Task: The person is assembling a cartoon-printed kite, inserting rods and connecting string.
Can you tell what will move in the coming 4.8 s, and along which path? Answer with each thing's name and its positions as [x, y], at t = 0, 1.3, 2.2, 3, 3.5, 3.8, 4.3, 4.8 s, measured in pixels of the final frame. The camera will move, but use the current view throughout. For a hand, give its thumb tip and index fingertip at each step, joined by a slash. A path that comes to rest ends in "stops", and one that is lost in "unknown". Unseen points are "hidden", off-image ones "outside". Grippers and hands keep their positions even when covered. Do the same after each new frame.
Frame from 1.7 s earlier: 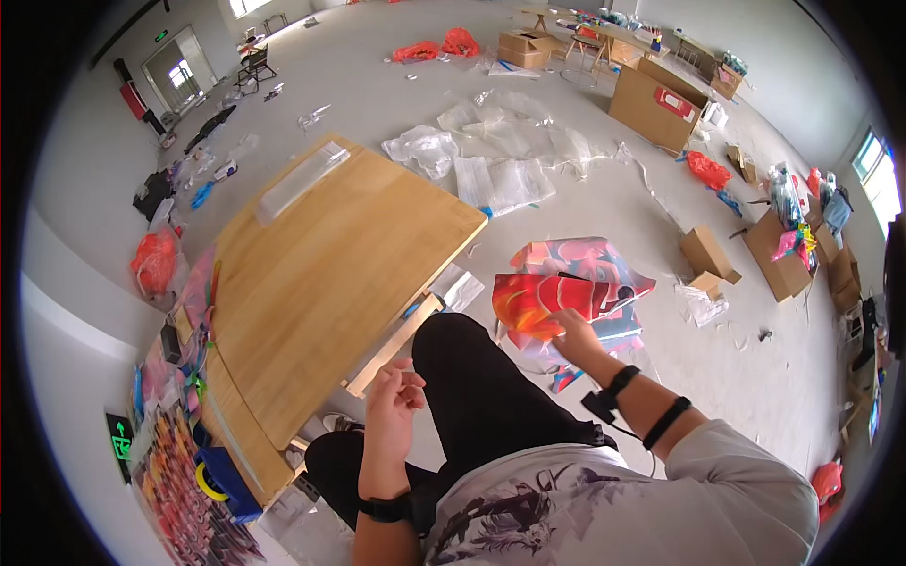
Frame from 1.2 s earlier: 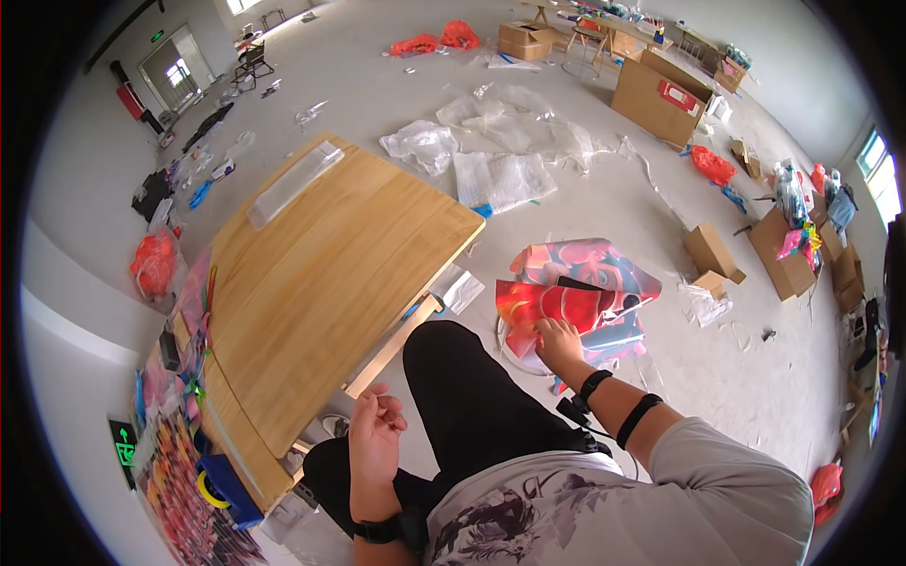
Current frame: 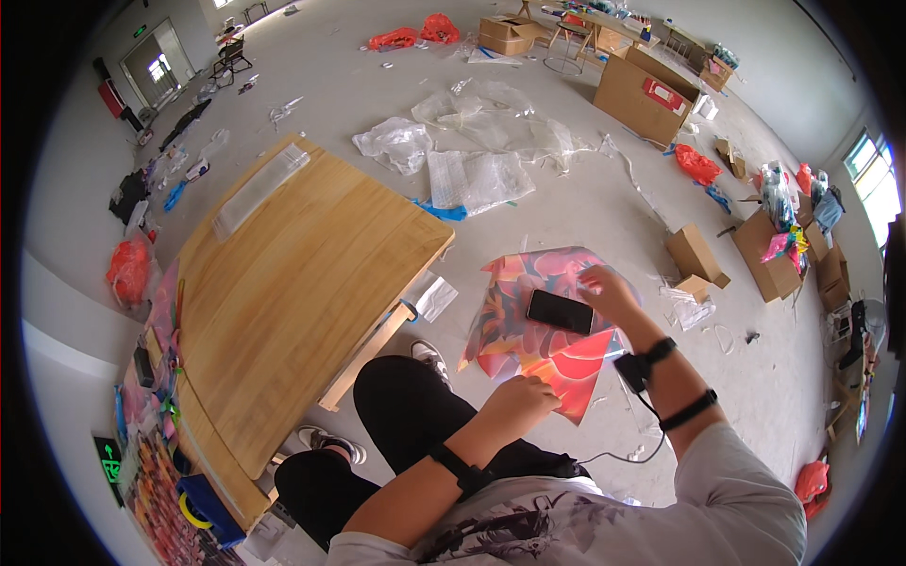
cartoon-printed kite sheet: [569, 365] [563, 346] [474, 269] [300, 333] [263, 408] [232, 436] [211, 442] [226, 385]
black smartphone: [561, 311] [702, 273] [573, 320] stops
left hand: [547, 412]/[556, 406] [528, 349]/[521, 355] [433, 299]/[435, 284] [197, 419]/[200, 402] [246, 462]/[211, 425] [276, 476]/[222, 447] [282, 477]/[178, 452] [236, 483]/[281, 474]
right hand: [574, 294]/[578, 274] [711, 277]/[701, 268] [584, 316]/[579, 321] [445, 354]/[450, 351] [288, 465]/[258, 419] [269, 435]/[238, 402] [244, 396]/[225, 354] [209, 198]/[176, 222]

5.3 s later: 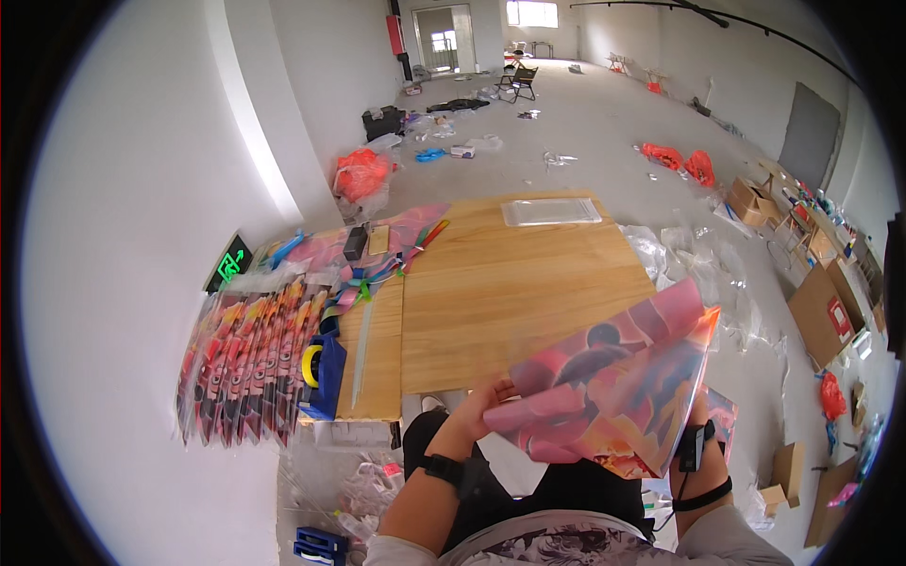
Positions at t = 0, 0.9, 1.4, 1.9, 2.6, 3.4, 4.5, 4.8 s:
cartoon-printed kite sheet: [612, 385] [640, 399] [626, 387] [586, 370] [532, 304] [506, 315] [509, 323] [505, 307]
left hand: [492, 367]/[525, 375] [562, 398]/[575, 403] [559, 376]/[578, 383] [487, 339]/[510, 346] [490, 264]/[490, 225] [438, 302]/[439, 294] [441, 277]/[434, 262] [525, 336]/[520, 306]
right hand: [713, 315]/[687, 304] [698, 363]/[677, 352] [697, 362]/[676, 353] [665, 327]/[643, 318] [647, 333]/[614, 327] [595, 310]/[589, 310] [588, 323]/[573, 327] [588, 322]/[568, 324]

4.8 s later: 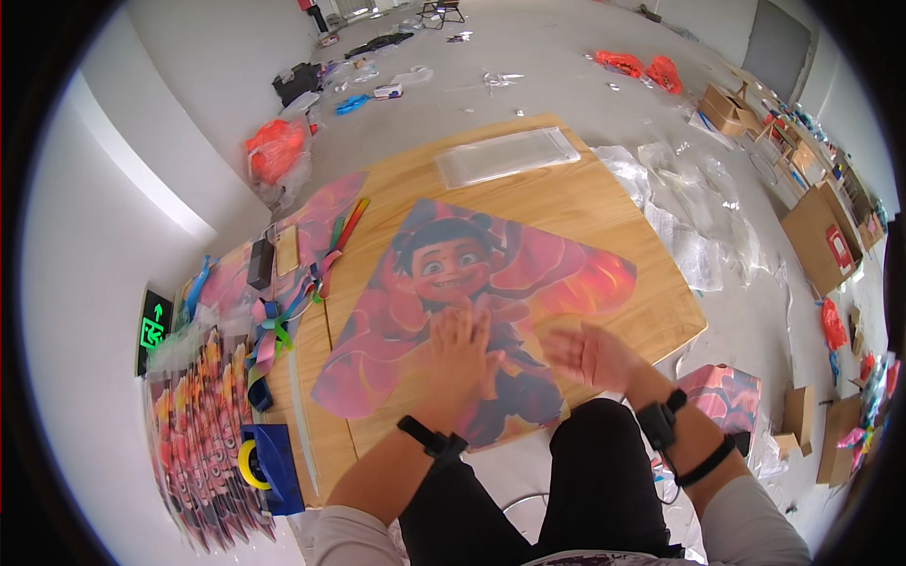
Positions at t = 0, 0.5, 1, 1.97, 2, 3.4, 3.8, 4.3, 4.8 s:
thin white kite rod: hidden hidden hidden hidden hidden hidden [309, 421] [311, 420] [326, 506]
left hand: [499, 353]/[485, 312] [507, 349]/[495, 312] [505, 339]/[491, 303] [354, 492]/[348, 479] [347, 493]/[343, 480] [324, 461]/[322, 466] [319, 481]/[316, 487] [311, 467]/[324, 471] outside
right hand: [584, 320]/[556, 324] [601, 432]/[588, 431] [599, 419]/[590, 420] [611, 410]/[604, 413] [611, 411]/[604, 414] [603, 407]/[599, 408] [598, 411]/[593, 412] [593, 417]/[589, 416] [608, 416]/[603, 413]

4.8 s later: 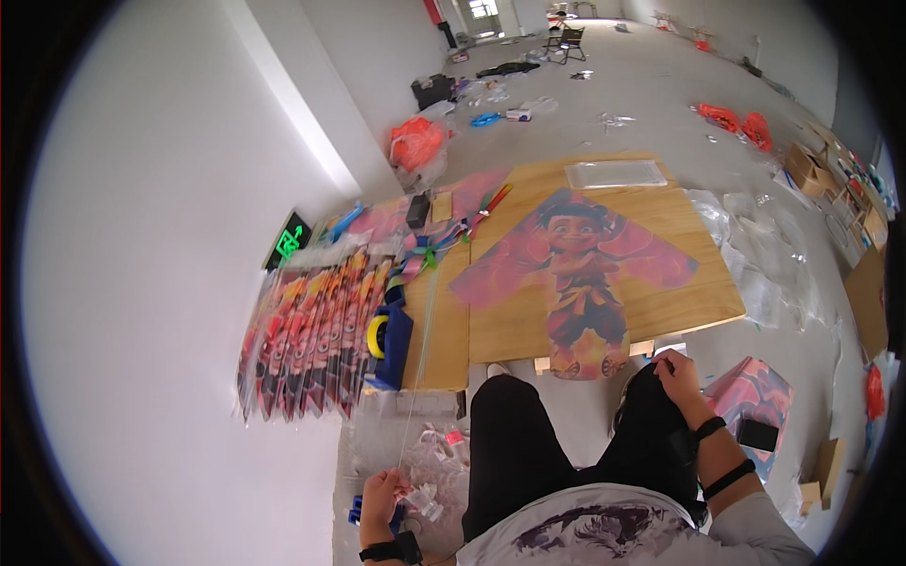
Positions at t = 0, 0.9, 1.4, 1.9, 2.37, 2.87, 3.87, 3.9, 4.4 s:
thin white kite rod: [412, 400] [635, 388] [658, 397] [648, 397] [578, 332] [535, 400] [529, 428] stops
left hand: [392, 469]/[403, 479] [448, 415]/[445, 412] [451, 410]/[452, 403] [444, 411]/[442, 409] [401, 390]/[403, 388] [399, 398]/[408, 391] [399, 409]/[409, 405] [399, 409]/[408, 405] [414, 417]/[416, 409]
right hand: [659, 363]/[656, 362] [639, 383]/[632, 384] [655, 399]/[650, 399] [644, 399]/[637, 398] [655, 400]/[648, 397] [662, 422]/[657, 413] [654, 437]/[646, 429] [652, 438]/[645, 431] [639, 441]/[629, 428]

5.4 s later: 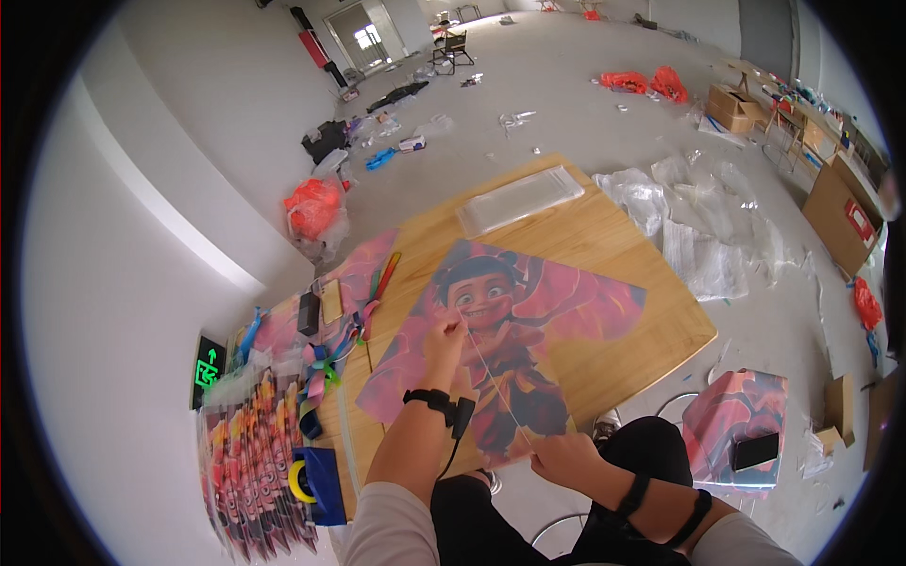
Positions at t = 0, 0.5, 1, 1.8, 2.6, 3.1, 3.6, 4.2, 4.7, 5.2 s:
thin white kite rod: [495, 385] [494, 329] [494, 334] [509, 333] [495, 356] [495, 350] [498, 345] [501, 350] [506, 350] [493, 328]
left hand: [464, 326]/[462, 328] [408, 325]/[406, 323] [374, 388]/[361, 389] [450, 335]/[448, 322] [461, 304]/[466, 295] [458, 306]/[464, 293] [462, 307]/[471, 294] [463, 305]/[472, 294] stops
right hand: [535, 457]/[542, 454] [524, 404]/[526, 392] [529, 402]/[529, 381] [538, 407]/[538, 397] [529, 424]/[539, 426] [533, 433]/[540, 420] [535, 433]/[542, 422] [541, 427]/[544, 409] [555, 433]/[554, 415] [528, 399]/[535, 390]

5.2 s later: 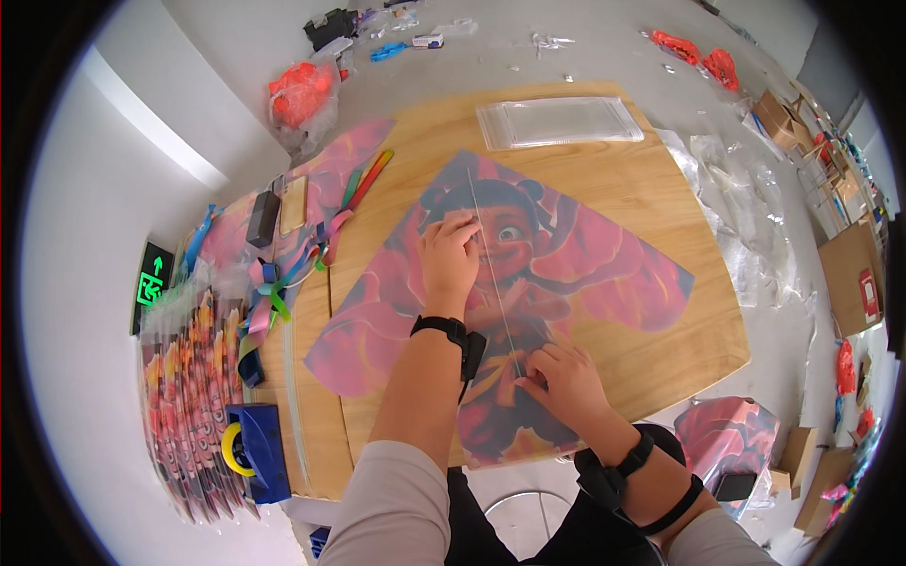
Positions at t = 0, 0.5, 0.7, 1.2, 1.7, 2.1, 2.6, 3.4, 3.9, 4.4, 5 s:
thin white kite rod: [495, 280] [490, 256] [487, 251] [485, 251] [485, 253] [489, 245] [493, 264] [493, 264] [493, 264] [493, 264] hidden
left hand: [467, 239]/[477, 227] [465, 243]/[477, 227] [464, 245]/[475, 230] [460, 244]/[473, 228] [461, 244]/[470, 226] [441, 228]/[442, 210] [303, 467]/[310, 443] [253, 436]/[264, 435] [231, 436]/[252, 443] [283, 563]/[291, 562] outside
right hand: [525, 385]/[538, 377] [518, 358]/[533, 356] [517, 355]/[532, 353] [513, 351]/[529, 350] [513, 349]/[528, 351] [517, 350]/[532, 354] [585, 404]/[590, 404] [640, 443]/[639, 449] [647, 440]/[644, 446] [650, 429]/[648, 436] [363, 507]/[374, 499]

